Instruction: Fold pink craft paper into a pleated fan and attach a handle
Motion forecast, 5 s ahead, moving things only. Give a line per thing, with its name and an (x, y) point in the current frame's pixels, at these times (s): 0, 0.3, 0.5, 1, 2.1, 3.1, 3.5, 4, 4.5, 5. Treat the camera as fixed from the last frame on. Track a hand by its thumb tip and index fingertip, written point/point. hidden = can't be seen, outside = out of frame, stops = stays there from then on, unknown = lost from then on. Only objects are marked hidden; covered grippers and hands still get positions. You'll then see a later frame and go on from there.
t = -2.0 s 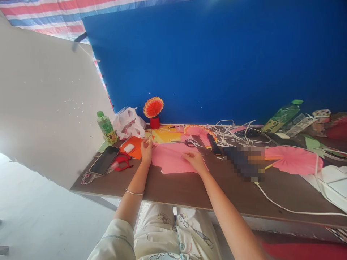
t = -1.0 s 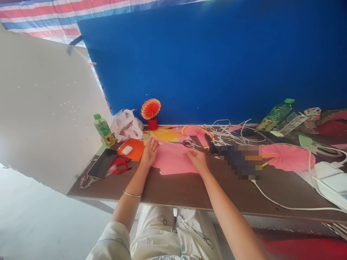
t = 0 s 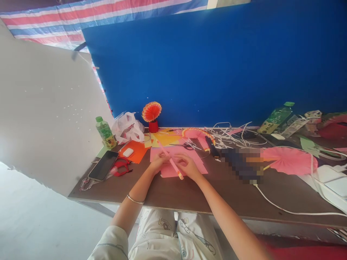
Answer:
small pink pleated paper fan section: (173, 163) (172, 163) (172, 163) (170, 163) (169, 158) stops
left hand: (171, 156)/(170, 152) (173, 159)/(172, 156) (171, 154)/(172, 155) (171, 154)/(171, 154) (172, 157)/(172, 154) (166, 149)/(168, 148) (167, 149)/(167, 150) (165, 149)/(168, 153) (164, 149)/(166, 148) (163, 148)/(163, 149)
right hand: (176, 162)/(174, 156) (175, 163)/(170, 161) (174, 163)/(170, 163) (174, 164)/(169, 164) (173, 164)/(177, 167) (173, 165)/(176, 166) (173, 166)/(177, 168) (173, 166)/(178, 168) (173, 166)/(177, 168) (177, 164)/(179, 166)

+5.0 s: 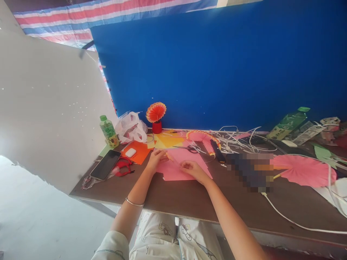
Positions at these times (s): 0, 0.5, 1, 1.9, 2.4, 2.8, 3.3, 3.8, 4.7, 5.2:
small pink pleated paper fan section: (172, 160) (177, 164) (175, 157) (177, 155) (175, 156) (176, 155) (177, 154) (173, 158) (175, 156) (173, 158)
left hand: (166, 151)/(166, 152) (172, 156)/(173, 153) (169, 153)/(167, 150) (169, 152)/(169, 149) (168, 153)/(169, 149) (170, 153)/(169, 148) (169, 152)/(168, 151) (167, 153)/(167, 150) (172, 155)/(171, 149) (176, 160)/(168, 147)
right hand: (180, 167)/(182, 170) (182, 172)/(184, 175) (180, 165)/(179, 163) (179, 163)/(179, 162) (178, 164)/(178, 164) (179, 163)/(178, 163) (180, 163)/(179, 163) (177, 165)/(177, 166) (178, 165)/(179, 165) (179, 162)/(178, 161)

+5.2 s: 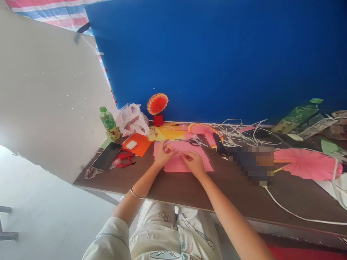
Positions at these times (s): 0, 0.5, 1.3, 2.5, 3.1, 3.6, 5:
left hand: (178, 152)/(170, 140) (172, 147)/(166, 138) (176, 152)/(175, 145) (169, 148)/(169, 144) (169, 145)/(169, 142) (173, 146)/(172, 145) (171, 146)/(171, 145)

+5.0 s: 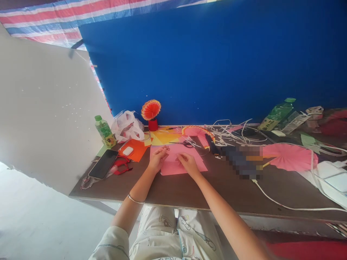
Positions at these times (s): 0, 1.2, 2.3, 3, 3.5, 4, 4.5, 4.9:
small pink pleated paper fan section: (172, 153) (172, 151) (174, 149) (180, 158) (180, 161) (192, 152) (207, 150) (208, 149)
large pink pleated paper fan with yellow-orange rim: (197, 133) (197, 133) (197, 133) (197, 133) (197, 133) (197, 133) (201, 131) (203, 129)
left hand: (166, 149)/(165, 148) (172, 154)/(169, 145) (171, 152)/(170, 150) (179, 163)/(178, 160) (171, 151)/(170, 150) (190, 151)/(191, 148) (187, 132)/(185, 131) (191, 128)/(189, 127)
right hand: (178, 155)/(176, 156) (176, 156)/(176, 155) (179, 153)/(178, 155) (183, 150)/(182, 151) (177, 156)/(177, 152) (196, 144)/(193, 145) (214, 141)/(212, 142) (215, 141)/(213, 142)

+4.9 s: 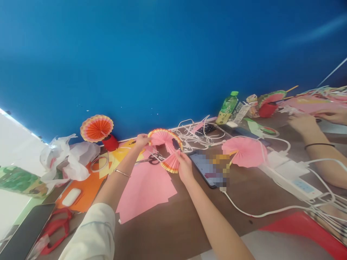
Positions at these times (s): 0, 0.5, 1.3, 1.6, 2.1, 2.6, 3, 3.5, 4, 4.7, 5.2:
small pink pleated paper fan section: (171, 162) (171, 164) (140, 195) (142, 191) (143, 190) (142, 192) (141, 194) (140, 195) stops
large pink pleated paper fan with yellow-orange rim: (164, 138) (133, 138) (133, 168) (131, 168) (134, 167) (135, 166) (134, 169) (133, 169) (132, 171) stops
left hand: (153, 138)/(150, 138) (122, 145)/(118, 144) (124, 185)/(123, 177) (123, 188)/(122, 178) (125, 190)/(124, 178) (127, 190)/(127, 180) (132, 194)/(130, 181) (132, 196)/(130, 180) (134, 201)/(130, 179) (133, 197)/(131, 185) (132, 197)/(132, 184)
right hand: (176, 153)/(175, 152) (175, 154)/(176, 154) (137, 181)/(138, 178) (141, 178)/(144, 172) (142, 178)/(145, 170) (141, 178)/(144, 172) (140, 179)/(143, 172) (140, 179)/(143, 174) (139, 180)/(142, 174) (138, 182)/(143, 178) (139, 182)/(141, 178)

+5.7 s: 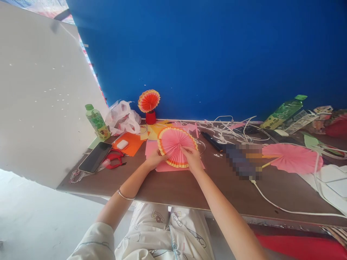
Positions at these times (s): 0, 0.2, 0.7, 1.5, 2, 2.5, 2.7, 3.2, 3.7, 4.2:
small pink pleated paper fan section: (177, 159) (177, 159) (175, 159) (174, 161) (173, 163) (171, 161) stops
large pink pleated paper fan with yellow-orange rim: (177, 139) (177, 139) (175, 142) (170, 144) stops
left hand: (172, 155)/(170, 148) (172, 156)/(171, 148) (170, 157)/(170, 152) (160, 165)/(166, 160) (163, 163)/(166, 163) stops
right hand: (180, 147)/(180, 146) (180, 148)/(180, 147) (178, 148)/(178, 149) (180, 149)/(178, 150) (172, 157)/(173, 152) (172, 156)/(171, 155) (172, 155)/(170, 154) (171, 155)/(169, 154) (171, 155)/(169, 153) (171, 154)/(170, 151)

